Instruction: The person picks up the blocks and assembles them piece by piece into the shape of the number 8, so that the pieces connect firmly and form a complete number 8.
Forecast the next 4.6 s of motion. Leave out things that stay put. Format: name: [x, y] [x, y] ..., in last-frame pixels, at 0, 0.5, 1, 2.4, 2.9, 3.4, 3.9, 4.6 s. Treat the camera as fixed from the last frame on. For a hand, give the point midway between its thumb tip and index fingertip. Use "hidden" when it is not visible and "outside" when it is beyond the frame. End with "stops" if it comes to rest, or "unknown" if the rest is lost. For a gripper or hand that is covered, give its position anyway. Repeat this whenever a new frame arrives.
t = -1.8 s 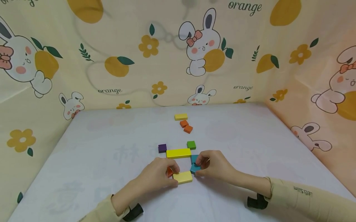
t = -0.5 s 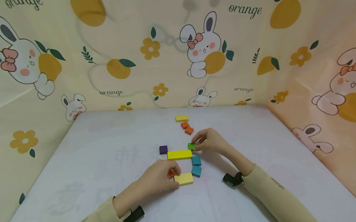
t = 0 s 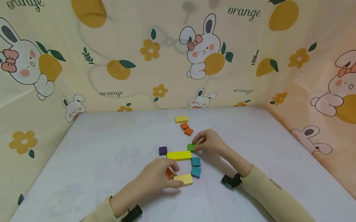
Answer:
small orange block: [189, 132] [189, 132] [189, 132] [189, 134] [190, 135] [189, 135] [188, 134] [169, 131]
left hand: [184, 178] [179, 168] [179, 137] [192, 131] [191, 132] [191, 132] [190, 132] [171, 131]

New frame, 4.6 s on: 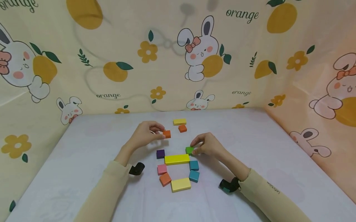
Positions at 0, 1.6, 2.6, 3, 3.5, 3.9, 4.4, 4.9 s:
small orange block: [167, 134] [162, 145] stops
left hand: [169, 133] [163, 143] stops
right hand: [195, 149] [195, 150] [195, 150] [195, 149] [195, 149] [195, 150] [195, 148] [198, 138]

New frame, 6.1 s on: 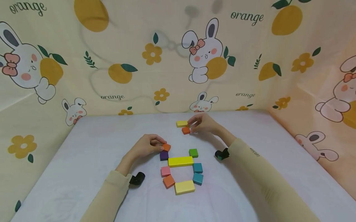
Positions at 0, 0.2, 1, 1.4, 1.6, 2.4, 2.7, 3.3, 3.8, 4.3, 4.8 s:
small orange block: [186, 131] [186, 131] [186, 131] [185, 131] [186, 132] [187, 129] [188, 135] [188, 144] stops
right hand: [193, 127] [192, 128] [191, 129] [190, 129] [190, 130] [192, 128] [193, 135] [191, 141] stops

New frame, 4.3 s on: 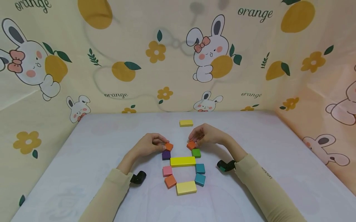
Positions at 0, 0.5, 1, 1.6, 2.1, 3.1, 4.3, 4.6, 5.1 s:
right hand: [195, 143] [195, 143] [195, 143] [196, 142] [197, 138] [195, 120] [192, 120] stops

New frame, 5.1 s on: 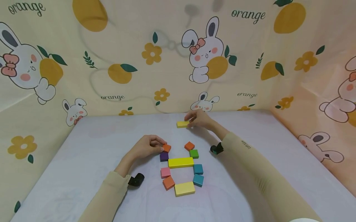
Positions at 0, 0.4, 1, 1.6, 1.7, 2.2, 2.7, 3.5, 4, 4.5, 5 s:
pale yellow rectangular block: [183, 125] [182, 124] [181, 125] [180, 131] [180, 134] [177, 141] [177, 143] stops
right hand: [189, 123] [189, 123] [189, 124] [187, 130] [187, 132] [184, 139] [184, 140] [185, 140] [191, 140] stops

